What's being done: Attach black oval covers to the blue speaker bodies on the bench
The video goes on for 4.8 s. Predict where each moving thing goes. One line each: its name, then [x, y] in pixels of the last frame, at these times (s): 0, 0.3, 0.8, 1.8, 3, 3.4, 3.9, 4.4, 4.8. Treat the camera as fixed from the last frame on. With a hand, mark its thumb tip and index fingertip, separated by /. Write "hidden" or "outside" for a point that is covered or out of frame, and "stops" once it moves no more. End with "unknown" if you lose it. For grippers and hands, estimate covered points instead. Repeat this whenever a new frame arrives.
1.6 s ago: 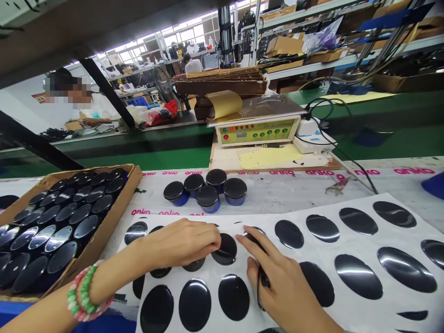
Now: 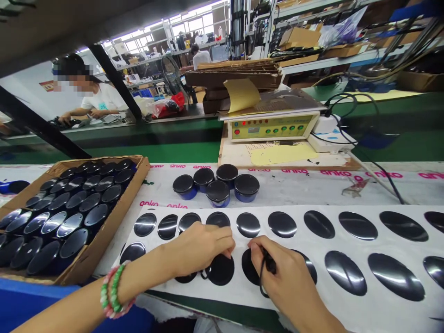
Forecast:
white backing sheet of black oval covers: [293, 256] [293, 256] [288, 257] [301, 261] [287, 253] [279, 249] [269, 257] [267, 253] [282, 264]
bunch of black trim scraps: [267, 266] [266, 264] [265, 265] [256, 260] [228, 281] [224, 276] [227, 282] [225, 272] [241, 279]
left hand: [224, 246]/[226, 252] [224, 256]/[229, 260] [163, 227]/[156, 237] [227, 223]/[227, 228] [194, 247]/[194, 253] [188, 270]/[192, 268] [198, 248]/[197, 253] [138, 271]/[142, 280] [165, 232]/[167, 222]
right hand: [257, 246]/[252, 258] [257, 245]/[251, 255] [258, 246]/[251, 255] [249, 240]/[234, 231] [223, 264]/[204, 252] [225, 263]/[205, 249] [237, 274]/[208, 248] [235, 265]/[209, 237] [239, 258]/[212, 241]

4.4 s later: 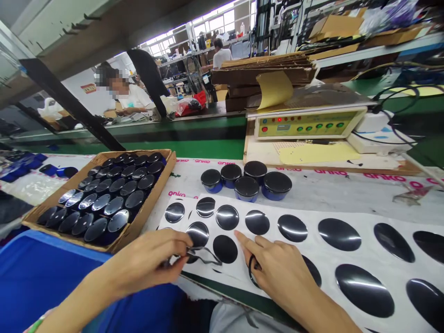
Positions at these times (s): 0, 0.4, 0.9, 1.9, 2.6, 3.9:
white backing sheet of black oval covers: [298, 254] [321, 266] [318, 260] stops
bunch of black trim scraps: [253, 266] [279, 273] [252, 258] [250, 257] [250, 258] [183, 189]
left hand: [179, 250]/[183, 258] [200, 219]/[201, 211] [228, 224]/[231, 219] [224, 218]/[227, 219] [211, 219]/[211, 223] [154, 140]/[185, 126]
right hand: [264, 261]/[235, 231] [275, 252]/[245, 233] [251, 249]/[235, 226] [256, 250]/[234, 224] [254, 250]/[234, 222] [124, 170]/[147, 176]

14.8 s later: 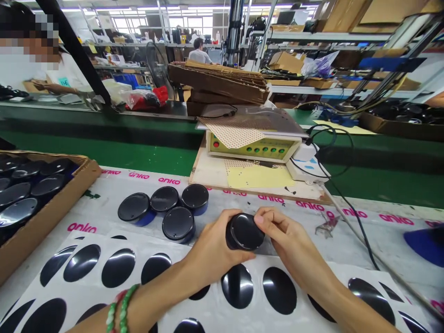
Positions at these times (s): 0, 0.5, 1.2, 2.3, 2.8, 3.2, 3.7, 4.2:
blue speaker body: [243, 234] [243, 234] [244, 236] [244, 237] [205, 168] [176, 165] [142, 161] [142, 161]
blue speaker body: [195, 199] [195, 199] [195, 199] [195, 199] [195, 199] [195, 199] [250, 276] [265, 309]
black oval cover: [247, 230] [246, 231] [245, 232] [246, 234] [205, 163] [175, 160] [141, 156] [141, 156]
left hand: [253, 256]/[243, 215] [253, 256]/[244, 215] [254, 258]/[245, 216] [254, 254]/[244, 206] [214, 178]/[211, 151] [193, 173]/[188, 162] [255, 301]/[246, 250] outside/[255, 254]
right hand: [256, 214]/[263, 231] [254, 215]/[261, 230] [255, 217]/[259, 231] [254, 221]/[263, 235] outside unknown

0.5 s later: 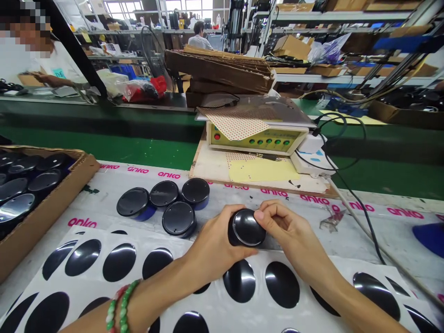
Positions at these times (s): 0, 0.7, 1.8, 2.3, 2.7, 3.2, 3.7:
blue speaker body: [246, 229] [247, 231] [247, 233] [205, 161] [174, 158] [138, 154] [138, 154]
blue speaker body: [196, 193] [196, 193] [196, 193] [196, 193] [196, 193] [253, 272] [268, 305]
black oval cover: [248, 227] [248, 228] [250, 230] [205, 156] [172, 153] [136, 149] [136, 149]
left hand: [255, 251]/[246, 210] [256, 253]/[248, 211] [257, 249]/[246, 200] [215, 172]/[212, 143] [193, 166]/[187, 155] [257, 297]/[249, 246] outside/[258, 251]
right hand: [258, 210]/[264, 225] [258, 212]/[262, 226] [257, 216]/[266, 231] outside unknown

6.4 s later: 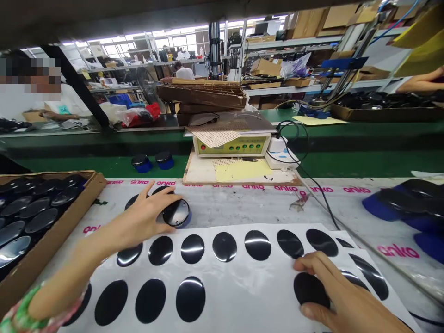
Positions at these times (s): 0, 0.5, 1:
blue speaker body: [177, 214] [255, 283] [255, 276]
black oval cover: [311, 290] [318, 308] [287, 296]
left hand: [176, 229]/[185, 201] [252, 307]/[249, 252] [261, 303]/[249, 245]
right hand: [309, 299]/[297, 274] [320, 298]/[322, 305] [294, 276]/[306, 289]

